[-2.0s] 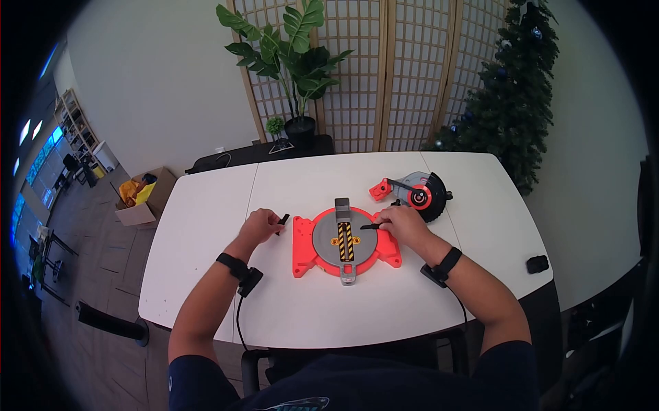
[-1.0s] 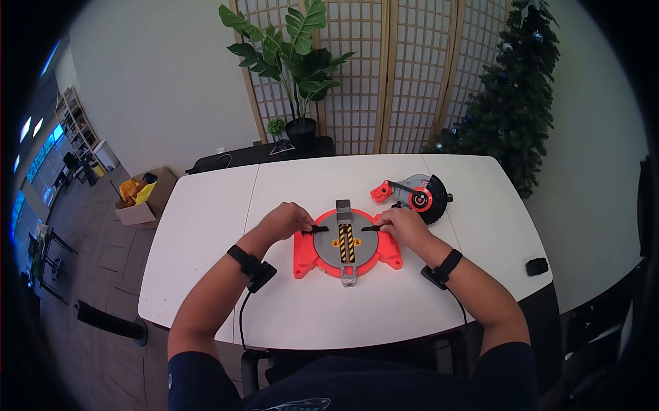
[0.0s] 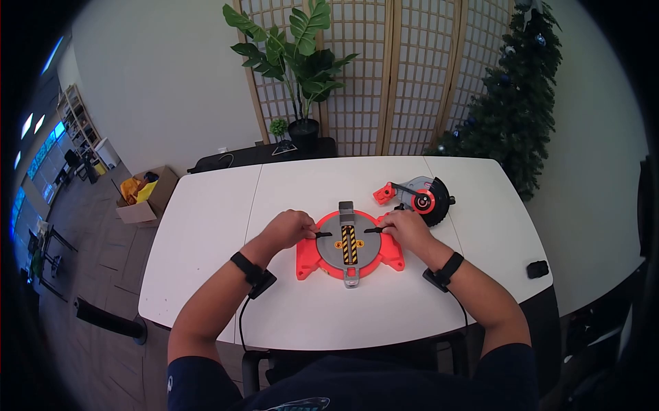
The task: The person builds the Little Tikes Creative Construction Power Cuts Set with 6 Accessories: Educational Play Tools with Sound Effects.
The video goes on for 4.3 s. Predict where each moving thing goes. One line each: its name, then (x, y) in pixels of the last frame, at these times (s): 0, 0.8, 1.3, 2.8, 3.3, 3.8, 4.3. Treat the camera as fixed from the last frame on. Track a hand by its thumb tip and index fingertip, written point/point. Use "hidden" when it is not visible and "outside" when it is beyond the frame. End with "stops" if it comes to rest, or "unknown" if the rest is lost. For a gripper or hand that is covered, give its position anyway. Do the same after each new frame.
toy saw head with black blade guard: (423, 200) (423, 200) (423, 200) (423, 198) (413, 185) (375, 201) (360, 204)
left hand: (312, 233)/(313, 229) (312, 234)/(313, 229) (311, 235)/(314, 230) (298, 233)/(299, 222) (317, 221)/(312, 198) (335, 214)/(322, 204) (333, 204)/(323, 203)
right hand: (385, 228)/(382, 224) (385, 228)/(382, 224) (384, 228)/(381, 224) (439, 184)/(441, 187) (442, 156)/(431, 163) (415, 176)/(406, 184) (383, 230)/(394, 171)

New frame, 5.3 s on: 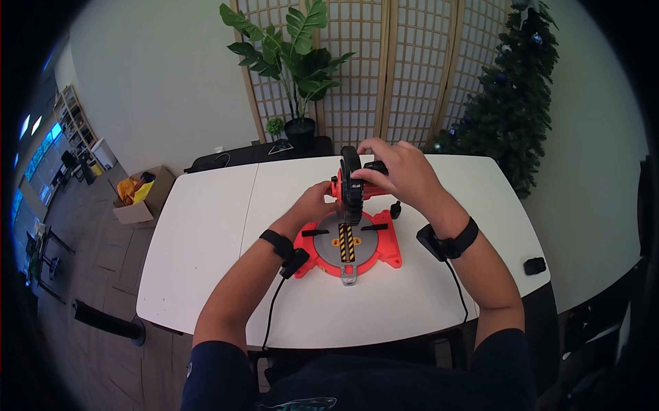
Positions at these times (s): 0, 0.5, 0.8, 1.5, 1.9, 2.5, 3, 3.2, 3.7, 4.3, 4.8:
toy saw head with black blade guard: (351, 185) (347, 186) (347, 186) (347, 193) (348, 199) (349, 199) (354, 211) (355, 221) (356, 226) (355, 222) (354, 201)
left hand: (342, 205)/(340, 188) (354, 212)/(361, 184) (348, 216)/(347, 182) (342, 213)/(335, 191) (336, 211)/(332, 194) (336, 211)/(332, 193) (336, 225)/(337, 194) (333, 226)/(340, 191) (327, 225)/(341, 191) (325, 227)/(321, 190) (335, 267)/(314, 223)
right hand: (355, 174)/(369, 151) (349, 175)/(364, 163) (354, 172)/(368, 161) (354, 186)/(368, 178) (358, 194)/(370, 185) (361, 194)/(372, 185) (367, 220)/(383, 208) (369, 238)/(387, 225) (371, 249)/(386, 237) (372, 253)/(389, 230) (376, 204)/(384, 184)

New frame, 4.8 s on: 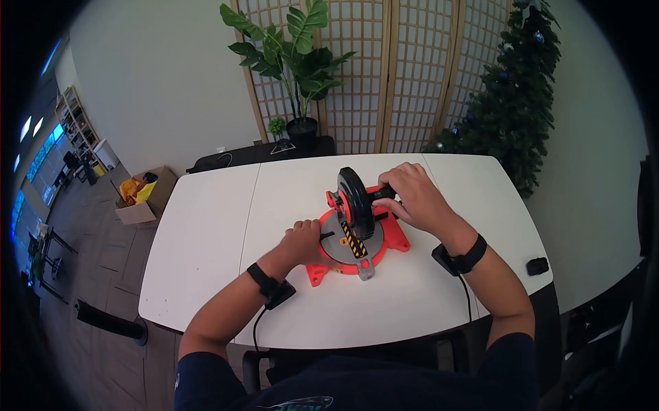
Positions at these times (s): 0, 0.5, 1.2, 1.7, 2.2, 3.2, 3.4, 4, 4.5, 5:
orange toy saw base with gray turntable: (352, 239) (351, 238) (352, 237) (351, 234) (350, 228) (348, 220) stops
toy saw head with black blade guard: (355, 201) (355, 203) (355, 202) (356, 199) (352, 193) (351, 186) (347, 179) stops
small black fence piece: (326, 235) (323, 233) (320, 233) (320, 228) (319, 222) (319, 217) stops
small black fence piece: (381, 217) (380, 217) (381, 216) (380, 214) (378, 209) (374, 200) stops
black screw knob: (396, 210) (396, 210) (401, 209) (398, 214) (401, 204) (379, 253) (378, 266) (367, 268) (368, 267) (368, 262)
left hand: (336, 267)/(315, 224) (332, 264)/(313, 220) (320, 268)/(305, 220) (321, 262)/(306, 215) (320, 254)/(306, 211) (320, 249)/(304, 206) (320, 249)/(304, 205) (320, 247)/(304, 206) stops
right hand: (377, 204)/(385, 184) (413, 168)/(411, 163) (399, 215)/(401, 206) (398, 201)/(394, 213) (405, 190)/(394, 205) (374, 242)/(377, 246) (373, 255)/(376, 260) (365, 264)/(366, 267) (365, 260)/(366, 265) (364, 255)/(364, 261)

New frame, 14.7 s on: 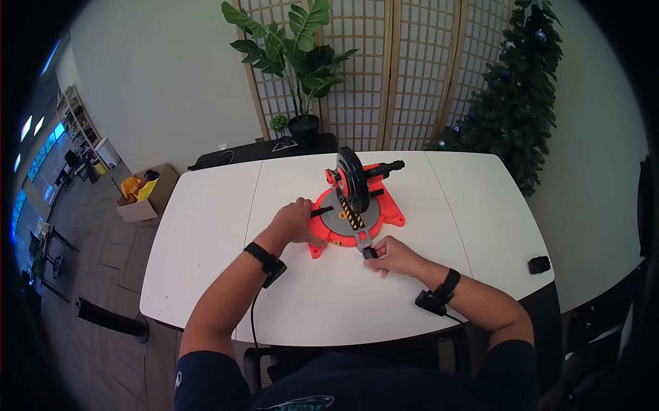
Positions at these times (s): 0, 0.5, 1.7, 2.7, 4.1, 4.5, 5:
right hand: (367, 261)/(370, 258) (364, 257)/(370, 254) (365, 251)/(370, 255) (364, 262)/(381, 258) (383, 231)/(394, 219) (395, 218)/(385, 183) (396, 224)/(376, 184)

